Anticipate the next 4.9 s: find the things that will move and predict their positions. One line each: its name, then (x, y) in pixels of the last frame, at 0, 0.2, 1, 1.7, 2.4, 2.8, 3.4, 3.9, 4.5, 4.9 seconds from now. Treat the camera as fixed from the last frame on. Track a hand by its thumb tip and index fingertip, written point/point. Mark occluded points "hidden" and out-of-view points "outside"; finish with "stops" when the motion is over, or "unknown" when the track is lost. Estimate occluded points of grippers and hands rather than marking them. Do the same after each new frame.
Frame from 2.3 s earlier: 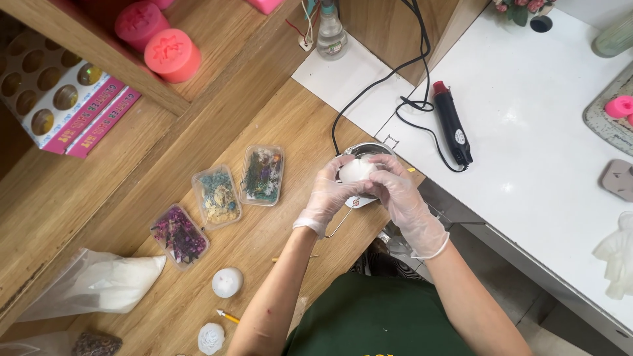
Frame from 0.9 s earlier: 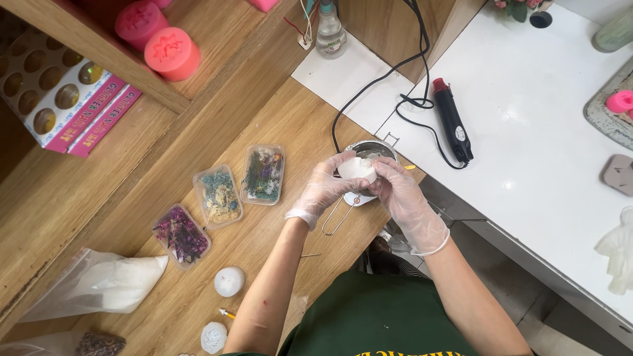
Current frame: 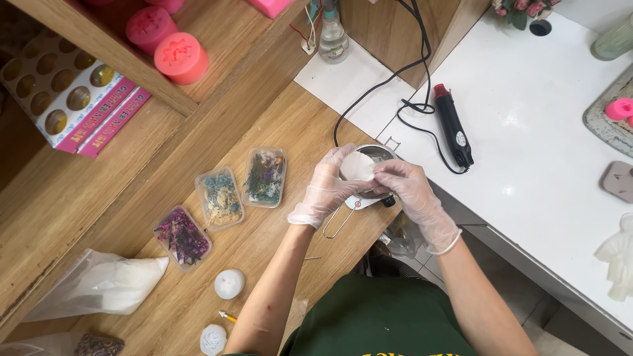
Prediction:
round white wax disc: (357, 167) (352, 170) (374, 170) (379, 171) (384, 169) (381, 167) (379, 167) (367, 166) stops
left hand: (374, 188)/(354, 149) (368, 189)/(349, 151) (377, 180)/(375, 157) (369, 173)/(372, 165) (373, 171)/(376, 161) (371, 172)/(374, 161) (377, 172)/(375, 163) (368, 170)/(366, 158) (364, 172)/(361, 161) (364, 170)/(364, 163)
right hand: (377, 178)/(372, 174) (384, 166)/(379, 164) (378, 175)/(378, 169) (386, 174)/(384, 163) (396, 169)/(391, 158) (394, 169)/(387, 157) (392, 170)/(387, 157) (381, 169)/(376, 160) (393, 167)/(384, 160) (384, 177)/(378, 167)

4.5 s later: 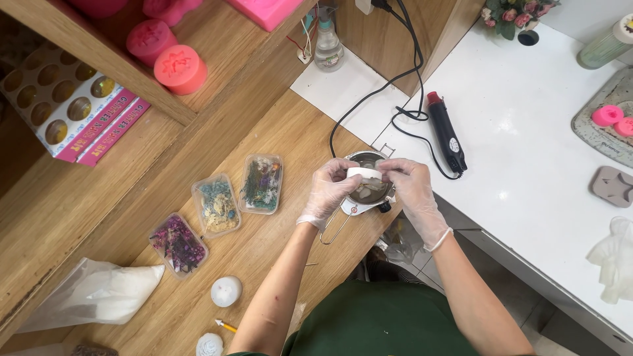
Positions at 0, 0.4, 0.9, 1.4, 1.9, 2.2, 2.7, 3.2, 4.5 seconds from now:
round white wax disc: (364, 174) (366, 174) (355, 166) (369, 172) (386, 176) (395, 172) (334, 179) (314, 204) (338, 200)
left hand: (360, 177)/(357, 167) (360, 175)/(360, 169) (349, 169)/(348, 163) (360, 173)/(358, 155) (357, 173)/(362, 166) (373, 180)/(373, 168) (333, 176)/(333, 170) (311, 207)/(307, 196) (313, 178)/(341, 176)
right hand: (388, 172)/(379, 165) (379, 183)/(374, 172) (389, 167)/(387, 159) (371, 174)/(378, 159) (394, 177)/(398, 167) (400, 172)/(403, 161) (376, 242)/(379, 231) (377, 233)/(377, 229) (337, 206)/(331, 173)

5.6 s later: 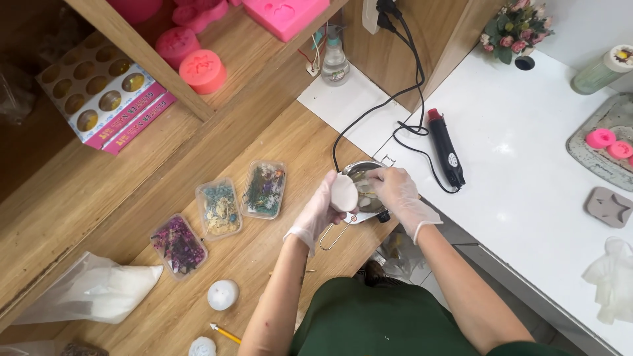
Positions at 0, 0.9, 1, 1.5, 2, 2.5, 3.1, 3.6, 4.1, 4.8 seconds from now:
round white wax disc: (343, 193) (303, 206) (299, 207) (312, 218) (313, 215) stops
long gold spoon: (378, 190) (378, 190) (378, 190) (378, 190) (374, 185) (383, 195) (384, 197) (383, 196) (364, 211) (365, 212)
left hand: (331, 169)/(351, 188) (280, 190)/(310, 199) (278, 195)/(310, 199) (290, 204)/(320, 211) (294, 200)/(321, 209) (294, 199)/(321, 208) (293, 199)/(321, 208) (292, 199)/(318, 206) (293, 198)/(320, 206) (294, 197)/(322, 203)
right hand: (370, 180)/(369, 178) (399, 181)/(416, 166) (392, 185)/(414, 176) (399, 179)/(416, 170) (385, 190)/(377, 187) (402, 193)/(393, 193) (404, 193)/(396, 194) (404, 194)/(397, 195) (379, 236)/(372, 226) (378, 237)/(371, 227)

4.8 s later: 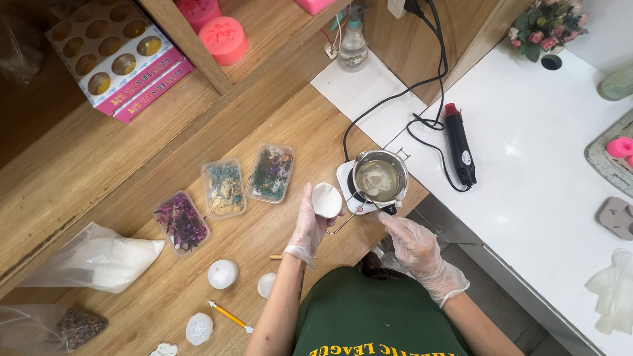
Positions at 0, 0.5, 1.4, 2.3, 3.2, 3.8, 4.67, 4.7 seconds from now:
round white wax disc: (326, 200) (320, 206) (331, 183) (374, 172) (364, 169) (366, 169) (374, 168) (373, 168)
long gold spoon: (374, 204) (393, 185) (394, 185) (412, 173) (406, 180) (407, 170) (410, 176) (413, 177)
left hand: (307, 182)/(334, 191) (301, 190)/(330, 199) (310, 170)/(332, 170) (361, 159)/(367, 160) (354, 160)/(353, 155) (356, 159)/(356, 155) (367, 159)/(366, 151) (367, 159)/(367, 151)
right hand: (391, 229)/(384, 218) (405, 187)/(399, 182) (410, 183)/(401, 183) (435, 169)/(423, 170) (422, 179)/(413, 178) (435, 168)/(424, 167) (436, 172)/(425, 172) (439, 172)/(428, 172)

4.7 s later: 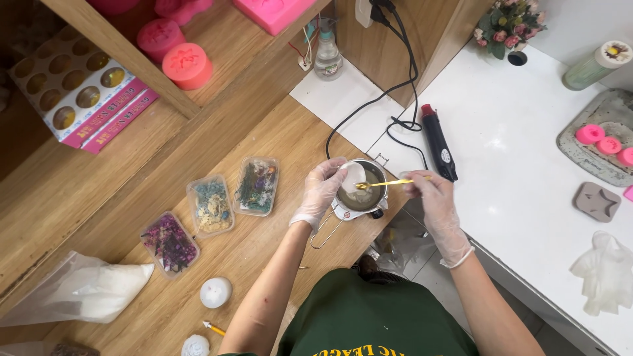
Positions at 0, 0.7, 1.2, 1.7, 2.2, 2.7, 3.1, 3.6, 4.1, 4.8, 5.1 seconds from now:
round white wax disc: (352, 177) (343, 188) (352, 183) (350, 181) (351, 178) (354, 176) (349, 180) (338, 180) (347, 187) (346, 182) (341, 182)
long gold spoon: (391, 183) (390, 180) (390, 180) (390, 178) (390, 173) (384, 177) (404, 168) (382, 178) (383, 175) (387, 177) (399, 177)
left hand: (345, 169)/(345, 160) (330, 169)/(339, 171) (344, 170)/(349, 166) (340, 170)/(347, 165) (340, 171)/(346, 162) (341, 170)/(346, 163) (336, 167)/(338, 168) (326, 167)/(336, 165) (339, 170)/(344, 173) (340, 163)/(350, 167) (338, 161)/(339, 166)
right hand: (416, 176)/(406, 177) (410, 176)/(400, 175) (418, 173)/(407, 175) (419, 170)/(407, 172) (420, 168)/(408, 169) (405, 170)/(394, 172) (435, 164)/(424, 164) (399, 174)/(391, 174) (408, 170)/(397, 170) (413, 172)/(403, 172) (428, 173)/(420, 171)

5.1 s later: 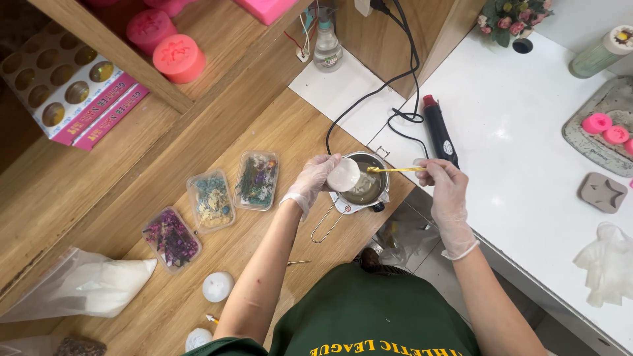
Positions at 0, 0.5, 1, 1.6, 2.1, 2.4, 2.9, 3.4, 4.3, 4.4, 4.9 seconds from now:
round white wax disc: (342, 175) (334, 177) (348, 182) (350, 174) (347, 177) (342, 181) (348, 181) (350, 183) (355, 164) (354, 159) (355, 157)
long gold spoon: (401, 169) (386, 170) (384, 172) (391, 169) (391, 168) (391, 166) (383, 167) stops
left hand: (338, 154)/(340, 159) (324, 162)/(330, 166) (340, 163)/(345, 171) (349, 156)/(350, 160) (344, 159)/(345, 165) (334, 165)/(340, 172) (340, 165)/(346, 172) (342, 166)/(348, 173) (341, 154)/(350, 153) stops
right hand: (431, 164)/(422, 163) (410, 166)/(402, 165) (408, 165)/(398, 165) (421, 161)/(410, 163) (404, 165)/(396, 165) (416, 163)/(407, 162) (401, 163)/(392, 163) (408, 161)/(398, 162) (416, 162)/(405, 162) (423, 161)/(412, 160) (415, 160)/(404, 161)

